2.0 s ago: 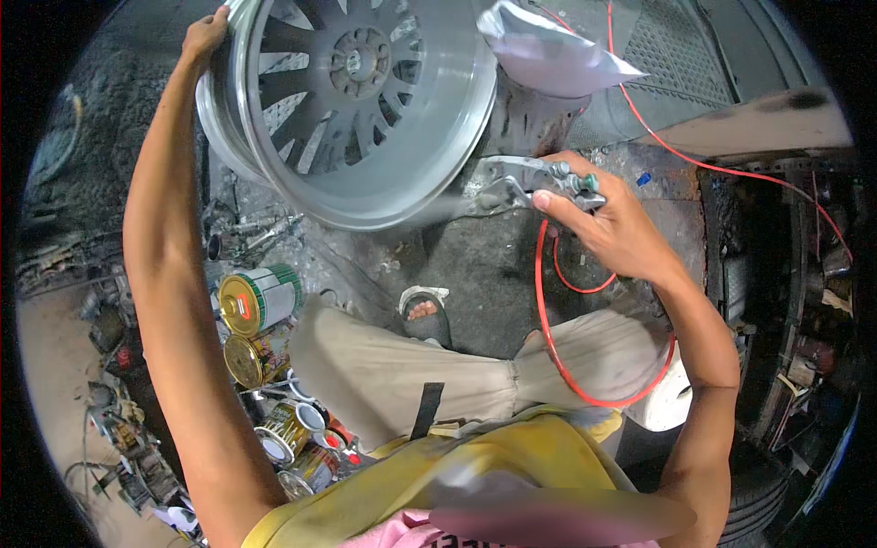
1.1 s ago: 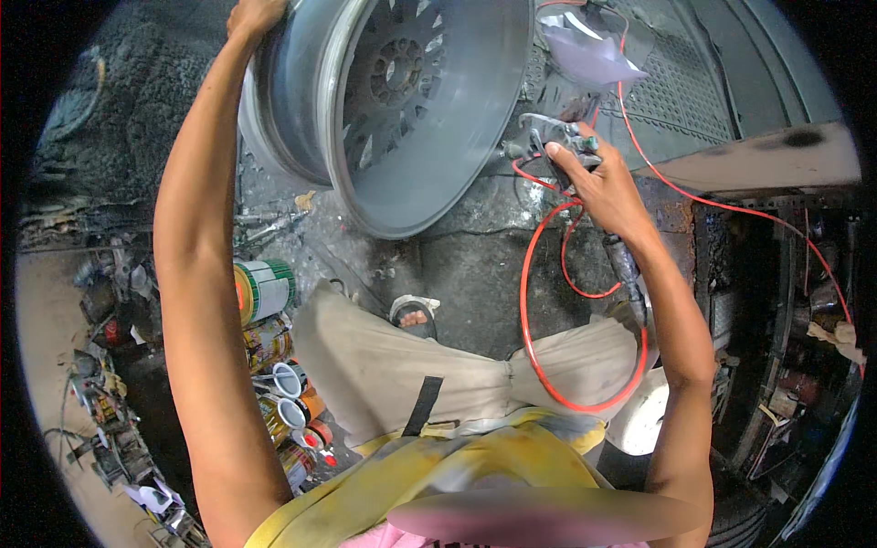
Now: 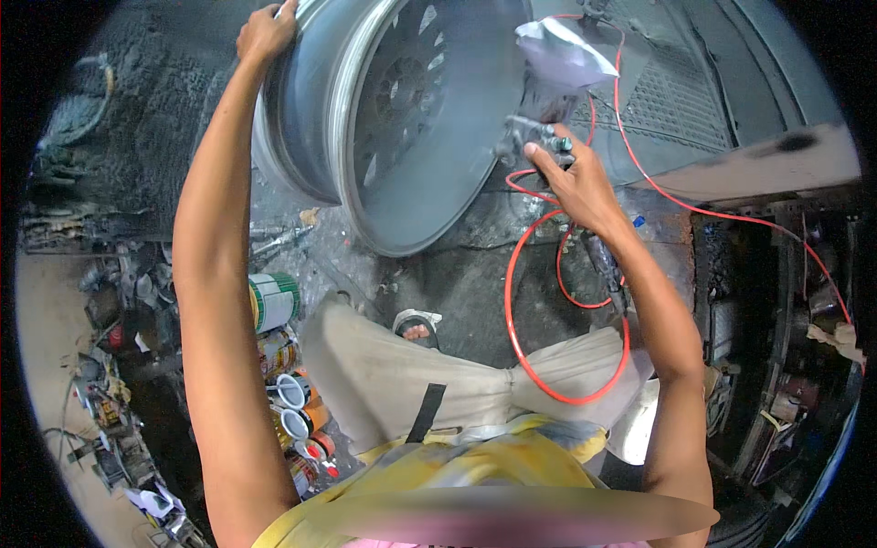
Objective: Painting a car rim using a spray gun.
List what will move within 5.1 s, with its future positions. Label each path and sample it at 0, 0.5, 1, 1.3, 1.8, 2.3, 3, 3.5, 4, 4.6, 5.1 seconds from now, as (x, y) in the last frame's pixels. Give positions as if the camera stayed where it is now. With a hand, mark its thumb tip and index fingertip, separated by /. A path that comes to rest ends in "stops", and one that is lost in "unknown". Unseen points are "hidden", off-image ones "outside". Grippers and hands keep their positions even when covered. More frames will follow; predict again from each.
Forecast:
silver alloy car rim: (391, 103) (382, 101) (382, 103) (384, 103) (389, 104) (383, 115) (393, 110) (392, 84) (367, 102) stops
spray gun with paper-lined cup: (545, 116) (654, 51) (574, 121) (573, 119) (685, 100) (601, 160) (609, 141) (548, 114) (574, 99) (579, 70) (486, 119)
red air hose: (559, 267) (564, 240) (583, 239) (589, 244) (573, 219) (573, 240) (582, 252) (574, 266) (566, 273) (555, 276) (605, 246)
left hand: (287, 1)/(275, 12) (279, 2)/(263, 11) (277, 5)/(262, 11) (283, 4)/(271, 11) (305, 1)/(298, 8) (294, 211)/(310, 205) (254, 88)/(257, 118) (274, 12)/(262, 27) (234, 50)/(240, 60) (230, 56)/(230, 73) (232, 59)/(229, 75)
right hand: (528, 147)/(533, 141) (628, 66)/(634, 55) (566, 157)/(568, 141) (564, 158)/(576, 139) (665, 128)/(666, 117) (584, 191)/(587, 180) (588, 168)/(595, 160) (536, 132)/(545, 120) (553, 114)/(555, 112) (560, 84)/(553, 86) (476, 162)/(474, 137)

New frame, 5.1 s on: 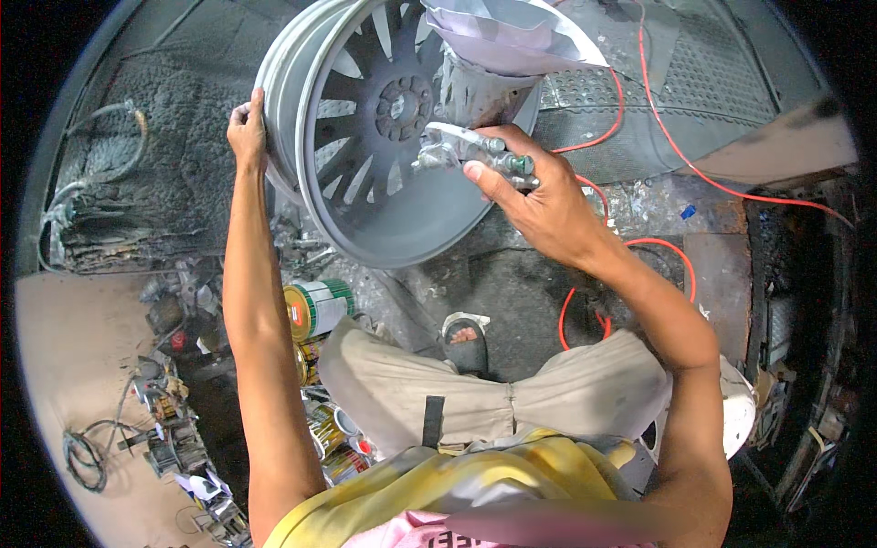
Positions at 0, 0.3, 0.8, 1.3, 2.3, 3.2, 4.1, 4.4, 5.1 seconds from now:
spray gun with paper-lined cup: (480, 123) (538, 68) (519, 126) (537, 44) (481, 124) (529, 130) (643, 27) outside (577, 122)
red air hose: (623, 247) (593, 272) (602, 258) (585, 270) (615, 265) (604, 251) (597, 200) (581, 180) (582, 204)
left hand: (257, 91)/(259, 105) (260, 90)/(261, 104) (258, 91)/(261, 106) (267, 89)/(251, 116) (253, 98)/(242, 110) (255, 97)/(244, 113) (256, 99)/(242, 113) (257, 99)/(244, 120) (258, 100)/(249, 117)
right hand: (473, 168)/(474, 142) (520, 105)/(524, 91) (507, 169)/(511, 156) (511, 94)/(518, 72) (479, 161)/(490, 151) (532, 173)/(539, 161) (621, 69)/(632, 50) (613, 32)/(614, 4) (574, 164)/(585, 143)

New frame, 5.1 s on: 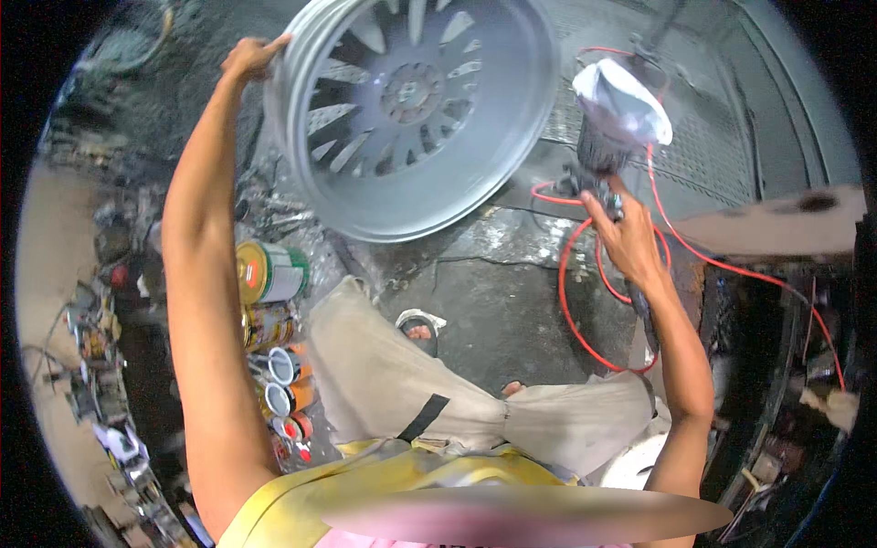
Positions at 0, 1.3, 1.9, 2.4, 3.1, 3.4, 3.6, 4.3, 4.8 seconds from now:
silver alloy car rim: (411, 99) (422, 110) (422, 105) (408, 99) (394, 99) (402, 100) (402, 106) (420, 108) (411, 118)
spray gun with paper-lined cup: (600, 162) (702, 107) (606, 144) (649, 188) (675, 172) (608, 109) (581, 150) (665, 287) (666, 295)
red air hose: (582, 233) (613, 195) (627, 281) (577, 261) (560, 242) (484, 244) (476, 267) (537, 265) (546, 248)
left hand: (292, 39)/(273, 55) (290, 52)/(275, 67) (305, 33)/(286, 47) (285, 36)/(272, 46) (273, 50)/(260, 63) (277, 49)/(261, 65) (276, 54)/(260, 73) (291, 52)/(280, 62) (277, 69)/(271, 75)
right hand: (588, 196)/(599, 181) (681, 143)/(686, 124) (584, 191)/(581, 163) (626, 220)/(618, 199) (654, 197)/(643, 180) (594, 143)/(581, 123) (566, 199)/(548, 168) (640, 300)/(644, 294) (651, 309)/(661, 310)

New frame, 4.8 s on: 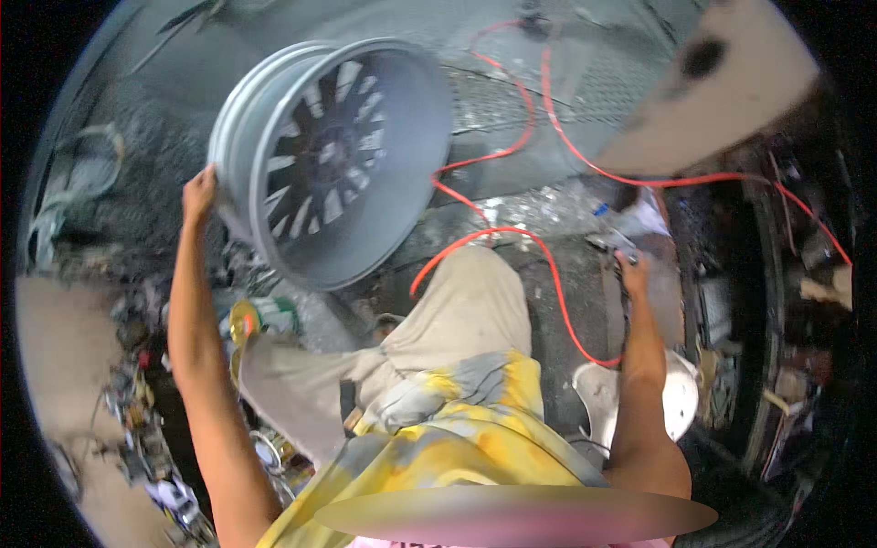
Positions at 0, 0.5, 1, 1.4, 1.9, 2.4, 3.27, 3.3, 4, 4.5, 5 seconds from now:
silver alloy car rim: (329, 160) (334, 159) (329, 169) (304, 177) (291, 140) (325, 130) (350, 123) (347, 127) (328, 114) (395, 214) (424, 232)
spray gun with paper-lined cup: (623, 233) (583, 196) (584, 190) (584, 190) (584, 190) (584, 190) (584, 190) (584, 190) (584, 190) hidden hidden
red air hose: (491, 229) (484, 241) (488, 252) (504, 251) (511, 269) (455, 194) stops
left hand: (210, 164)/(209, 168) (212, 163)/(211, 170) (215, 160)/(219, 150) (215, 153)/(229, 157) (238, 131)/(254, 138) (275, 127)/(290, 139) (285, 134)/(290, 157) (290, 138)/(294, 161) (257, 196)/(263, 206) (353, 251)/(356, 273) (371, 248)/(377, 266)
right hand: (617, 252)/(633, 249) (580, 227)/(590, 220) (541, 242)/(551, 235) (537, 244)/(539, 265) (589, 310)/(607, 323) (524, 458)/(531, 466) (256, 100)/(269, 106) (258, 102)/(272, 107) (264, 148)/(289, 122) (364, 178)/(391, 150) (352, 179)/(381, 165)

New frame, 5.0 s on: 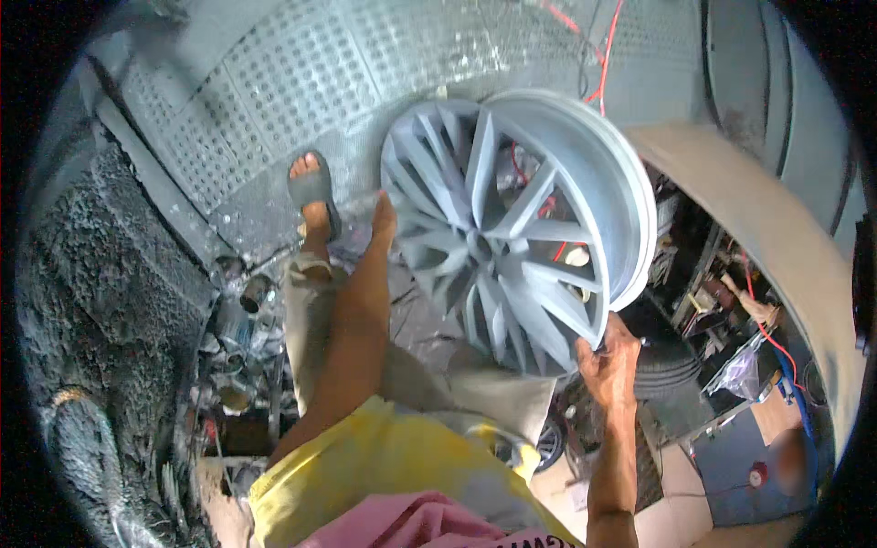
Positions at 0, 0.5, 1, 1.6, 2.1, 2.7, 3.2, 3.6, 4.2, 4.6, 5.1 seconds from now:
silver alloy car rim: (510, 233) (534, 274) hidden hidden hidden hidden hidden hidden hidden hidden hidden
left hand: (385, 192)/(383, 197) (302, 283)/(315, 273) (46, 295)/(101, 237) unknown
right hand: (582, 338)/(593, 322) (684, 495)/(696, 477) unknown

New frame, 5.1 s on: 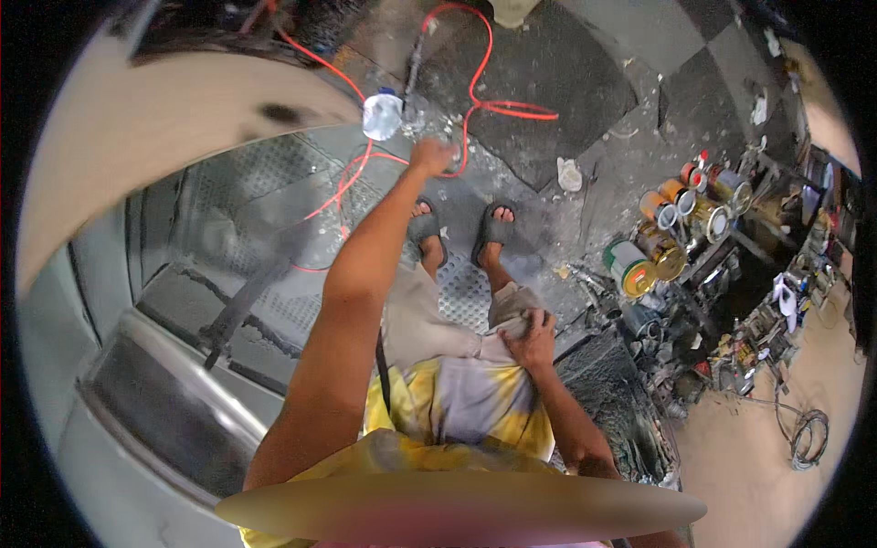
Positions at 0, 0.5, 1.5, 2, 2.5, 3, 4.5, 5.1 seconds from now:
silver alloy car rim: (171, 418) (171, 418) (171, 418) (171, 418) (171, 418) (182, 424) (156, 413) (149, 436)
spray gun with paper-lined cup: (389, 112) (368, 116) (320, 387) outside outside (148, 502) (176, 541) (167, 531)
red air hose: (473, 107) (473, 107) (544, 305) (444, 509) (286, 512) (249, 526) outside (239, 527)
left hand: (452, 146)/(437, 152) (403, 97)/(392, 89) (437, 375)/(436, 357) outside (185, 496)/(184, 491) (189, 459)/(181, 455) (192, 463)/(192, 466) (221, 491)/(200, 491)
right hand: (503, 332)/(526, 312) (526, 317)/(549, 311) (460, 372)/(430, 338) (341, 505)/(301, 480) outside/(185, 531) (180, 514)/(167, 487) (216, 546)/(201, 521) (206, 543)/(193, 513)

